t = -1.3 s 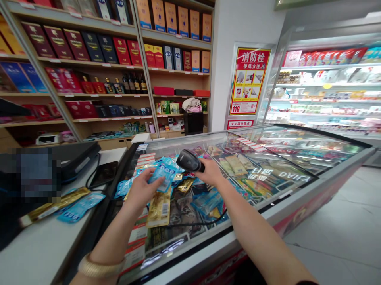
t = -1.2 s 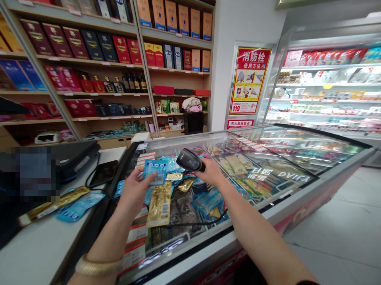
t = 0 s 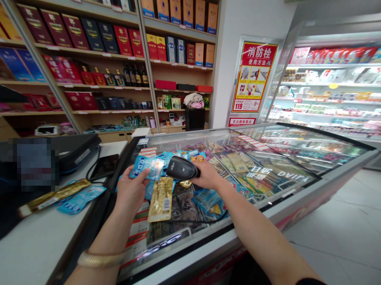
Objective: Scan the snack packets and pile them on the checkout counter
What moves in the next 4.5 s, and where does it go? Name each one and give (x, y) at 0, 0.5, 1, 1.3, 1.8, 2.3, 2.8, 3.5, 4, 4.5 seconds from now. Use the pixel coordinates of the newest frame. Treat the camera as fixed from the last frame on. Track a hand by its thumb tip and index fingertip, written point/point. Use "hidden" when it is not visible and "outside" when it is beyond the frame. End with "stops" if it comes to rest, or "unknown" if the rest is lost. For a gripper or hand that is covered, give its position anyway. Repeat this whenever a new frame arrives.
black barcode scanner: (182, 169) (183, 168) (183, 168) (184, 168) (184, 166) (182, 166) (183, 166) (177, 176) (178, 176) (181, 173)
blue snack packet: (149, 167) (137, 167) (54, 190) (41, 196) (36, 198) stops
gold snack packet: (161, 199) (161, 199) (161, 199) (161, 199) (161, 199) (162, 198) (146, 163) (141, 165) (140, 166) (138, 168)
left hand: (151, 168)/(139, 167) (140, 166)/(130, 165) (62, 192)/(41, 194) (67, 200)/(52, 195) (154, 202)/(146, 203) (160, 202)/(150, 206) (143, 167)/(140, 168) (138, 170)/(134, 172) stops
right hand: (188, 179)/(187, 173) (188, 178)/(187, 173) (189, 180)/(186, 174) (190, 179)/(187, 173) (190, 177)/(187, 170) (188, 177)/(187, 170) (189, 176)/(188, 171) (186, 185)/(183, 180) stops

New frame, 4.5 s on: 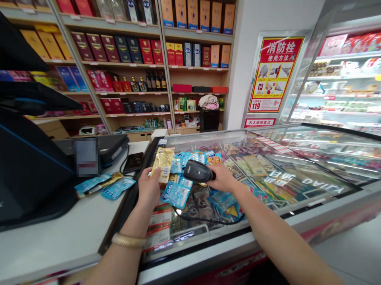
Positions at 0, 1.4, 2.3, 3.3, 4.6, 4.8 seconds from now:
black barcode scanner: (198, 172) (200, 167) (203, 162) (200, 167) stops
gold snack packet: (163, 164) (99, 191) stops
blue snack packet: (176, 195) (177, 194) (174, 164) (172, 164) (78, 188) (76, 188)
left hand: (160, 168)/(156, 169) (174, 195)/(165, 191) (175, 166)/(169, 166) (171, 167)/(167, 164) (81, 188)/(63, 193) (79, 188)/(69, 193)
right hand: (205, 182)/(203, 177) (206, 178)/(204, 172) (209, 173)/(207, 168) (207, 177)/(203, 172) stops

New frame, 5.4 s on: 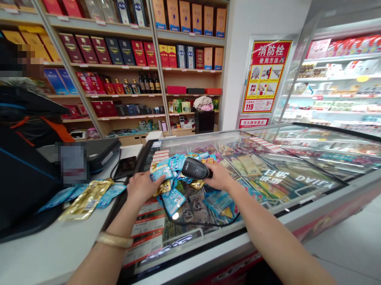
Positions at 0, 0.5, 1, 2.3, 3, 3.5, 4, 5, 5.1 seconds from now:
blue snack packet: (161, 173) (163, 175) (158, 171) (158, 173) (78, 181) (69, 189) (58, 198) stops
gold snack packet: (164, 187) (164, 187) (164, 187) (164, 187) (164, 187) (164, 187) (164, 187) (161, 172) (161, 172)
left hand: (164, 175)/(153, 175) (165, 179)/(155, 169) (160, 173)/(152, 170) (159, 173)/(153, 170) (78, 183)/(65, 181) unknown

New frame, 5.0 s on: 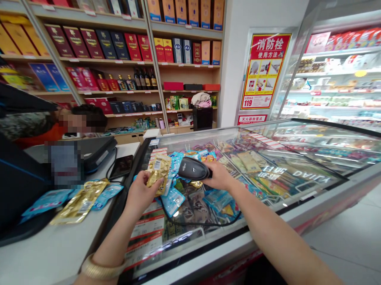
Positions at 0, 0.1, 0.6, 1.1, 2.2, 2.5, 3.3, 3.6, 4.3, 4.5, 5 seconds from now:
gold snack packet: (158, 172) (159, 172) (161, 171) (160, 172) (64, 197) (74, 200) (67, 204) stops
gold snack packet: (146, 187) (146, 187) (146, 187) (146, 187) (146, 187) (146, 187) (153, 179) (151, 175) (164, 165) (165, 166) (166, 167)
left hand: (162, 178)/(153, 180) (162, 178)/(152, 179) (165, 179)/(155, 181) (165, 179)/(155, 181) (60, 199)/(48, 201) (68, 204)/(54, 204) (160, 189)/(146, 178) (155, 182)/(141, 167) (165, 174)/(161, 170) stops

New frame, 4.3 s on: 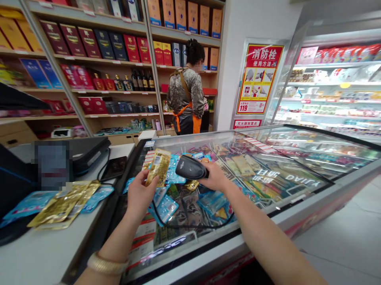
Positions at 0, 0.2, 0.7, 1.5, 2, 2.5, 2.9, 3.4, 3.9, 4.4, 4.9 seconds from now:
gold snack packet: (158, 167) (160, 169) (161, 170) (144, 168) (12, 205) (14, 211) (12, 214) stops
blue snack packet: (133, 185) (133, 185) (133, 185) (133, 185) (133, 185) (133, 185) (133, 185) (140, 180) (140, 164) (148, 167) (149, 168)
left hand: (159, 177)/(155, 173) (160, 177)/(156, 173) (161, 179)/(157, 174) (146, 175)/(140, 170) (21, 213)/(12, 210) (25, 206)/(13, 202) (123, 184)/(125, 175) (134, 184)/(138, 173) (143, 168)/(139, 165) (156, 173)/(154, 171) (157, 174)/(155, 171)

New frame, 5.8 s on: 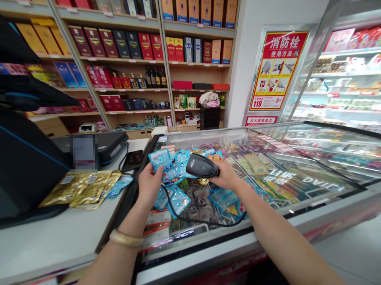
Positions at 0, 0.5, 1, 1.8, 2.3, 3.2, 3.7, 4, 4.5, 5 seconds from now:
blue snack packet: (161, 160) (77, 175) (73, 184) stops
blue snack packet: (164, 196) (164, 196) (164, 196) (159, 197) (162, 184) (169, 160) (170, 160) (170, 161) (168, 161) (163, 161)
left hand: (164, 165)/(161, 162) (77, 176)/(68, 176) (70, 182)/(59, 178) (159, 197)/(152, 190) unknown

